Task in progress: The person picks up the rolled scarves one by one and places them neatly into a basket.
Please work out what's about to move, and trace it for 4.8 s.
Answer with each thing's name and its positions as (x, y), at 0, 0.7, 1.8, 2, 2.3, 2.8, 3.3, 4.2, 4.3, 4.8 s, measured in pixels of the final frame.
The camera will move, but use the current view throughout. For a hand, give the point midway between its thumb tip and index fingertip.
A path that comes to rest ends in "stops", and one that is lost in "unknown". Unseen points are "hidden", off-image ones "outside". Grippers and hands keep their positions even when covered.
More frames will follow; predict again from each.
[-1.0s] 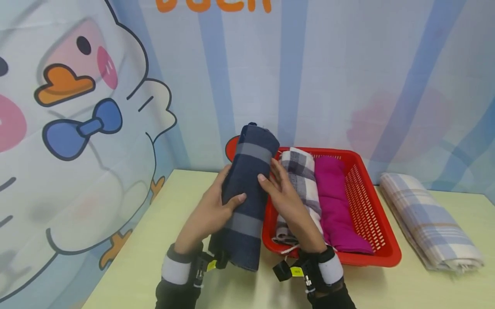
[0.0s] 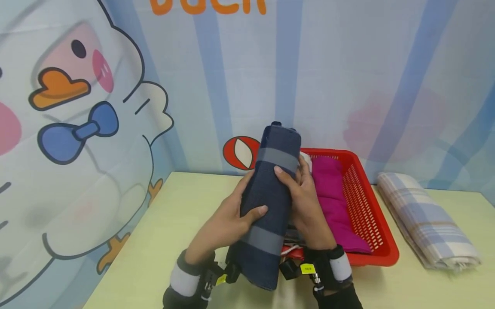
navy rolled scarf with grey stripes: (268, 203) (280, 201) (290, 196) (291, 196) (297, 194) (298, 193) (300, 191) (300, 192) (300, 191) (296, 190)
left hand: (260, 184) (269, 188) (280, 198) (281, 201) (284, 207) (286, 206) (288, 201) (290, 198) stops
right hand: (283, 159) (295, 155) (306, 151) (308, 151) (313, 151) (309, 154) (307, 156) (309, 167) (309, 167) (305, 165)

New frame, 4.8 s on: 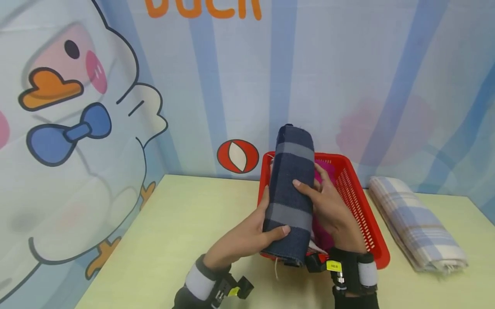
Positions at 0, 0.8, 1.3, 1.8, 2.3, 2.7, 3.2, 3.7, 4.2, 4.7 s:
left hand: (282, 199) (282, 199) (280, 200) (277, 204) (280, 207) (282, 210) (288, 223) (288, 227) stops
right hand: (299, 168) (295, 167) (293, 169) (291, 172) (291, 172) (291, 174) (292, 175) (291, 175) (306, 170) (357, 173)

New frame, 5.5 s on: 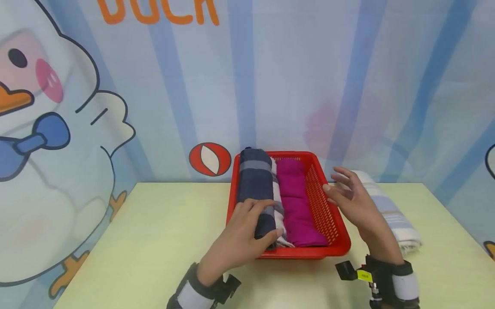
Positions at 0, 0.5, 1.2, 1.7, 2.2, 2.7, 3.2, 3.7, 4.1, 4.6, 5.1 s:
left hand: (275, 214) (284, 210) (291, 206) (297, 205) (309, 201) (319, 204) (325, 204) (327, 204) (339, 204) (352, 204) (358, 203)
right hand: (323, 174) (332, 174) (339, 175) (347, 174) (361, 173) (369, 173) (379, 175) (385, 179) (391, 181) (388, 186) (389, 194)

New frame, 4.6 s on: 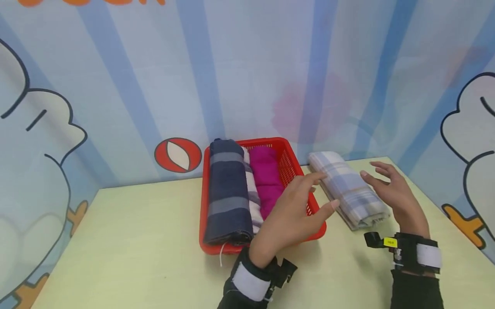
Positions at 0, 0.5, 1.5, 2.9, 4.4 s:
light blue and white plaid rolled scarf: (347, 190) (347, 190) (346, 190) (346, 175) (318, 152)
left hand: (323, 188) (328, 187) (333, 185) (325, 182) (312, 174)
right hand: (357, 166) (359, 173) (349, 191) (349, 166) (322, 149)

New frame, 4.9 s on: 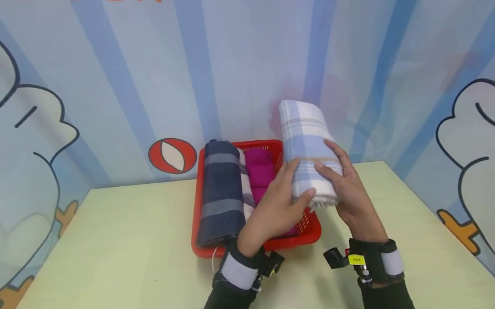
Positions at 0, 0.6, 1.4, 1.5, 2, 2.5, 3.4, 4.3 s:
light blue and white plaid rolled scarf: (309, 154) (305, 154) (295, 155) (294, 154) (292, 157) (287, 159) (280, 164) (273, 171)
left hand: (303, 174) (298, 174) (287, 172) (286, 172) (284, 172) (280, 171) (274, 173) (267, 177)
right hand: (314, 151) (311, 153) (300, 157) (300, 157) (297, 159) (293, 162) (287, 166) (279, 172)

